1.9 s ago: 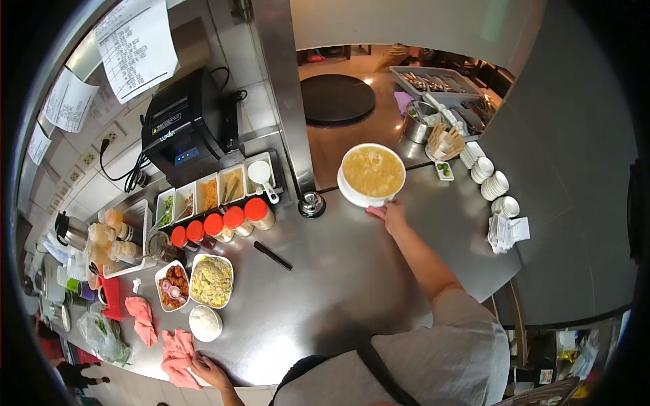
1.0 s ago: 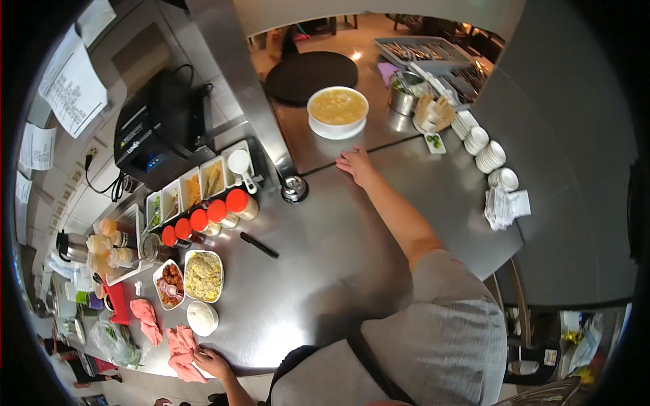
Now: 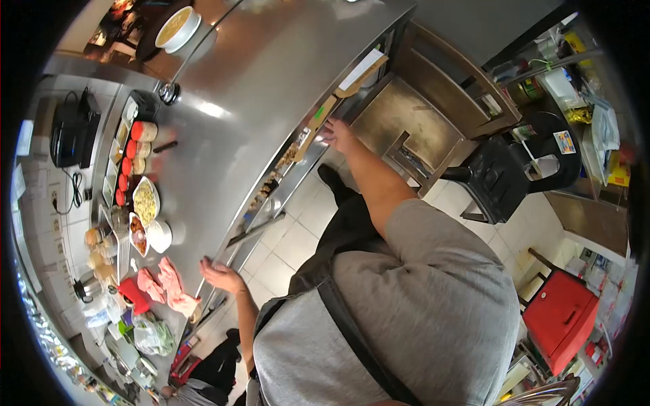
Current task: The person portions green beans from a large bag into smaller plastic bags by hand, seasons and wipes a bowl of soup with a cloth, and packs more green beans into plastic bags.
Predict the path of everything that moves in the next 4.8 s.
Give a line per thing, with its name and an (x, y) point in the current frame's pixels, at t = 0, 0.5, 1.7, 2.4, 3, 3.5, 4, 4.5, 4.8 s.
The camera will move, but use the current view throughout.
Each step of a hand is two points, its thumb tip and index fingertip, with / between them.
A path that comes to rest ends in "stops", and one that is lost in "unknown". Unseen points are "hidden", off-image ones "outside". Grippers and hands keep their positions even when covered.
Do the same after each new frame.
wooden clothespin: hidden hidden hidden hidden (266, 190) (272, 191) (261, 201) (214, 11) (212, 13)
left hand: (215, 261)/(204, 257) (318, 328)/(313, 325) (342, 338)/(341, 336) (345, 334)/(344, 333) (341, 329)/(340, 328) (334, 315)/(334, 314) (310, 280)/(309, 280) (290, 254)/(288, 255) (294, 256)/(294, 258)
right hand: (326, 114)/(327, 114) (297, 144)/(289, 150) (259, 201)/(243, 208) (271, 184)/(254, 188) (275, 177)/(262, 180) (270, 202)/(271, 192) (250, 192)/(242, 190) (217, 3)/outside (212, 4)/(218, 1)

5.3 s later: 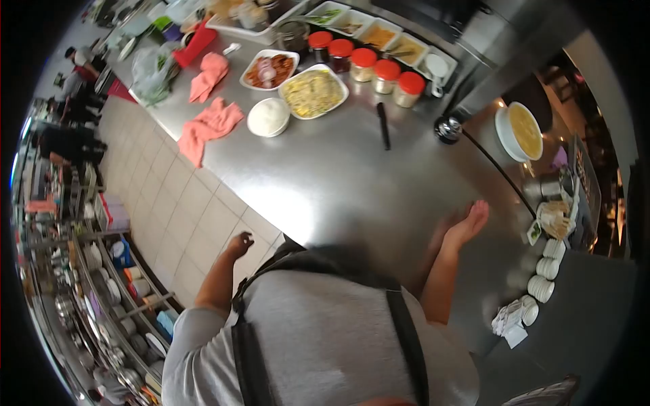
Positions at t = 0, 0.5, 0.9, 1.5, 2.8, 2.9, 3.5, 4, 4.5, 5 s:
small white bowl of rice: (268, 117) (268, 117) (298, 148) (337, 122) stops
pink cloth: (208, 128) (208, 128) (208, 128) (218, 118) (193, 101) stops
small clear plastic bag with green beans: hidden (144, 76) (144, 76) (144, 76) (142, 83) (138, 84) (131, 79) (135, 84) stops
single green bean: hidden (150, 106) (150, 106) (150, 106) (125, 90) (112, 83) (135, 81) hidden hidden hidden
left hand: (252, 238)/(248, 231) (225, 110)/(235, 106) (262, 127)/(283, 134) (208, 131)/(213, 123) (122, 93)/(120, 90) (114, 83)/(110, 81) (127, 87)/(128, 85) (164, 63)/(165, 50) (161, 69)/(168, 53) (159, 68)/(159, 67)
right hand: (480, 206)/(485, 200) (305, 146)/(314, 135) (308, 153)/(318, 151) (207, 132)/(211, 121) (147, 71)/(149, 72) (144, 76)/(143, 75) (133, 81)/(131, 67) (138, 81)/(137, 67) (140, 80)/(142, 66) (140, 80)/(140, 72)

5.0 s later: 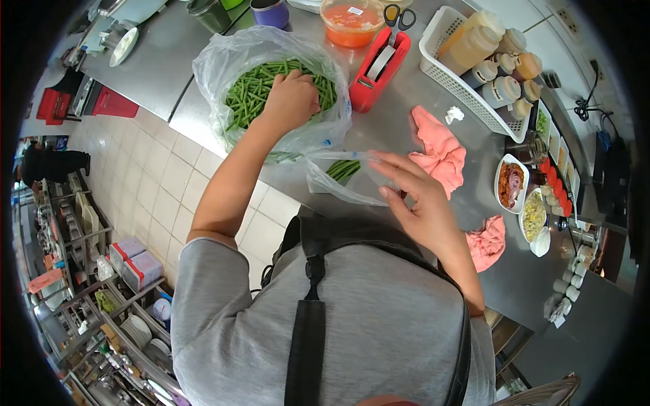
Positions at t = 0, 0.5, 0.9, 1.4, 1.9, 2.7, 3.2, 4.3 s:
small clear plastic bag with green beans: (348, 177) (346, 173) (353, 178) (359, 173) (366, 168) (347, 130) stops
bunch of green beans: hidden hidden hidden (265, 74) (244, 33) (222, 89) (390, 219) (375, 210)
left hand: (313, 106)/(308, 101) (174, 130)/(171, 99) (285, 87)/(295, 61) (272, 86)/(279, 65) (264, 32)/(256, 25) (240, 58)/(245, 58) (429, 179)/(439, 189) (404, 206)/(413, 207)

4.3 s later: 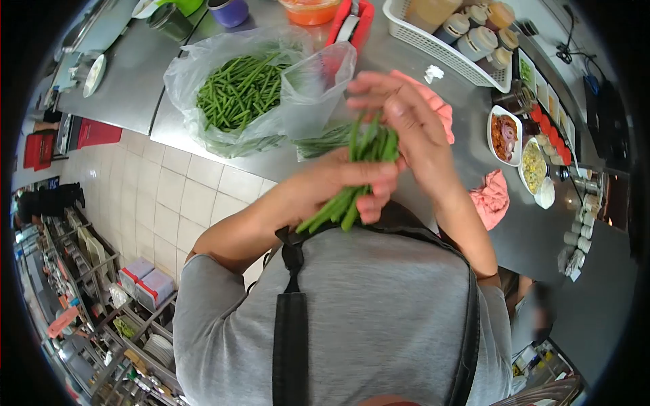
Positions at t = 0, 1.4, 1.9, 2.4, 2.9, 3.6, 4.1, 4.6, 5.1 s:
small clear plastic bag with green beans: (318, 99) (347, 108) (367, 128) (381, 106) (356, 115) (363, 103) (360, 136) (363, 136) (358, 128)
bunch of green beans: (357, 173) (260, 139) (266, 117) (399, 109) hidden hidden hidden hidden hidden
left hand: (386, 162)/(399, 164) (267, 116)/(270, 116) (280, 95)/(286, 88) (398, 127)/(407, 98) (359, 110)/(362, 109) (256, 36)/(263, 33) (230, 107)/(248, 79) (240, 102)/(250, 72) (236, 85)/(238, 60)
right hand: (387, 99)/(359, 95) (401, 103)/(374, 72) (411, 145)/(392, 96) (407, 133)/(397, 84) (391, 113)/(355, 62) (406, 121)/(380, 66) (412, 166)/(387, 113) (414, 163)/(385, 122) (414, 157)/(385, 117)

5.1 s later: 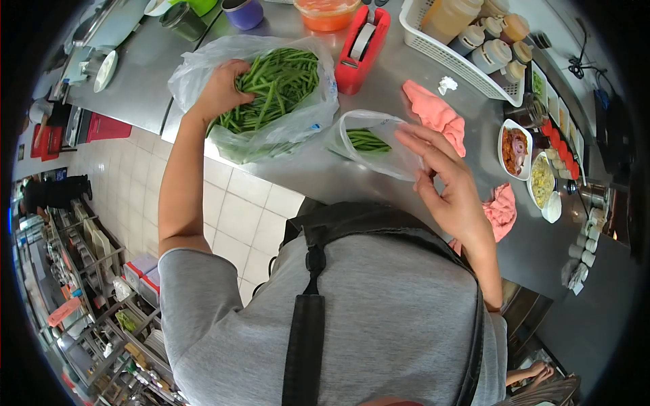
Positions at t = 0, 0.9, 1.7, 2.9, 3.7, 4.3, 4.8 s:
small clear plastic bag with green beans: (374, 144) (370, 147) (368, 141) (357, 121) (360, 82) stops
bunch of green beans: hidden hidden (244, 73) (253, 93) (302, 111) (385, 205) (391, 179)
left hand: (250, 90)/(252, 65) (249, 78)/(252, 64) (267, 63)/(263, 53) (276, 83)/(274, 71) (283, 91)/(319, 90) (381, 196)/(420, 193) (407, 191)/(421, 184)
right hand: (427, 175)/(401, 135) (425, 180)/(399, 138) (418, 169)/(391, 129) (402, 126)/(377, 86) (402, 77)/(389, 43) (395, 146)/(363, 158) (406, 109)/(369, 125)

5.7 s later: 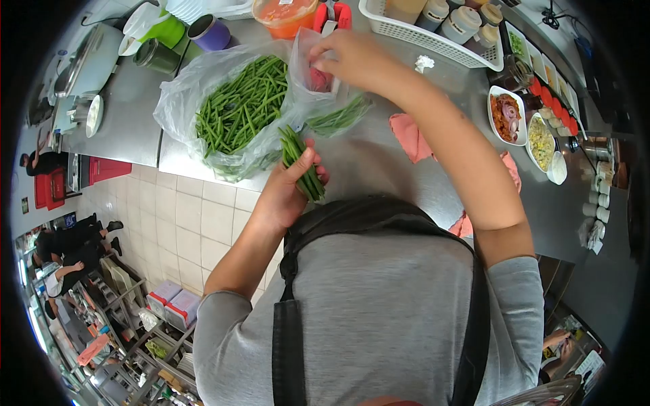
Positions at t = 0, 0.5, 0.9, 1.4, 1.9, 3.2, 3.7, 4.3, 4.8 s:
small clear plastic bag with green beans: (326, 86) (366, 104) (364, 92) (335, 109) (370, 113) (404, 106) (380, 123) (401, 91) (393, 39)
bunch of green beans: (301, 164) (296, 153) (417, 96) hidden hidden hidden hidden hidden hidden
left hand: (305, 147)/(312, 140) (297, 149)/(308, 128) (411, 110)/(416, 76) (354, 115)/(369, 109) (379, 106)/(387, 97) (409, 106)/(410, 100) (389, 115)/(386, 107) (348, 168)/(351, 164) (344, 174)/(347, 170)
right hand: (332, 60)/(319, 50) (407, 116)/(388, 70) (409, 121)/(398, 73) (369, 102)/(348, 71) (411, 97)/(393, 53) (418, 124)/(409, 104) (395, 125)/(394, 119) (420, 90)/(417, 85) (406, 39)/(411, 38)

